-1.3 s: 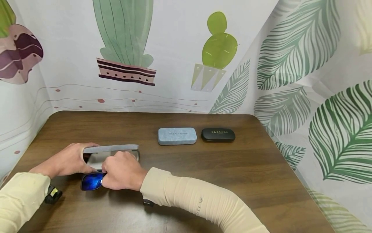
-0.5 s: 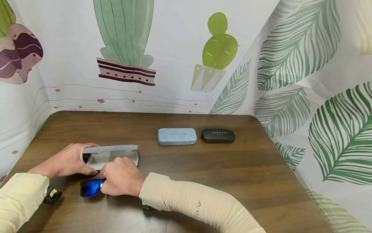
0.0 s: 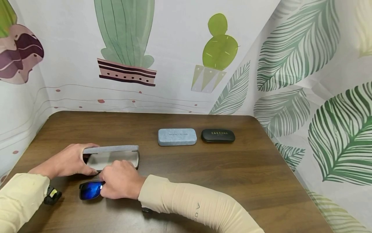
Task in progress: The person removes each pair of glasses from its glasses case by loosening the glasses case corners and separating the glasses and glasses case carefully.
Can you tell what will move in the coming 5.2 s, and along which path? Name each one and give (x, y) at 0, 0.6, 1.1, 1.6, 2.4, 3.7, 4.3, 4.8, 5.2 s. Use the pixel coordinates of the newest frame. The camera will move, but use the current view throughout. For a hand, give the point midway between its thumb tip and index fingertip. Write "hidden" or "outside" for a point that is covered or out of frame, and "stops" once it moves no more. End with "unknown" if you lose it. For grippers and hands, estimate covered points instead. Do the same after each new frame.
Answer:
right hand: (109, 188) (108, 191) (107, 191) (106, 192) (105, 192) (122, 168) (137, 160) (135, 147) (130, 147)

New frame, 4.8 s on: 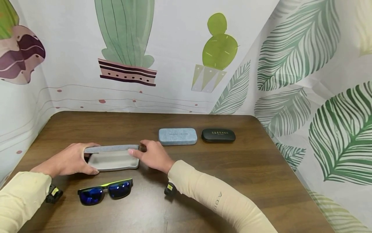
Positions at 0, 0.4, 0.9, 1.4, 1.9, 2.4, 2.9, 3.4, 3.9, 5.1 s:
right hand: (135, 147) (131, 147) (130, 149) (131, 150) (131, 152) (131, 153) (131, 155) (131, 157) stops

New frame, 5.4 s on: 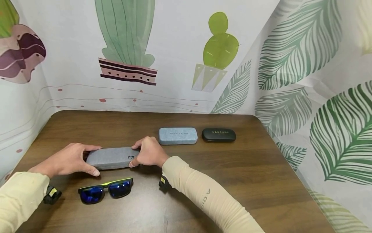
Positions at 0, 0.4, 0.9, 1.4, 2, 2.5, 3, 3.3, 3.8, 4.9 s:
grey glasses case: (113, 158) (114, 159) (113, 160) (113, 159) (114, 159) (114, 158) (113, 156) (113, 154) (113, 151) (112, 144)
left hand: (102, 160) (101, 161) (101, 162) (101, 161) (101, 161) (101, 160) (100, 158) (100, 156) (99, 155) (97, 146)
right hand: (131, 158) (131, 158) (131, 158) (130, 159) (131, 159) (131, 158) (131, 155) (131, 153) (131, 150) (131, 143)

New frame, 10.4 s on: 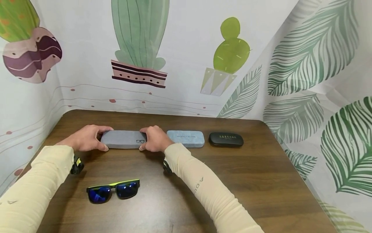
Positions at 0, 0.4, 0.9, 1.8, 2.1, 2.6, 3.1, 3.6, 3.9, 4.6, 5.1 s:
grey glasses case: (124, 139) (125, 139) (125, 139) (134, 142) stops
left hand: (111, 140) (112, 140) (112, 140) (119, 131) (121, 130) (128, 130) (137, 129) (146, 128) (151, 128) (164, 130) (172, 135)
right hand: (140, 140) (141, 140) (141, 140) (147, 135) (145, 131) (145, 129) (156, 127) (167, 126) (173, 126) (186, 125) (192, 131)

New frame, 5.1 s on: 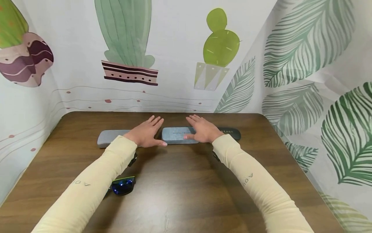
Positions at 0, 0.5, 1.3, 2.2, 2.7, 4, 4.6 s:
light blue glasses case: (180, 135) (179, 134) (179, 135) (178, 132) (178, 131) (180, 136) (181, 143)
left hand: (165, 132) (171, 136) (170, 136) (167, 131) (166, 129) (165, 134) (166, 140)
right hand: (187, 128) (191, 134) (192, 136) (191, 132) (191, 129) (192, 135) (194, 141)

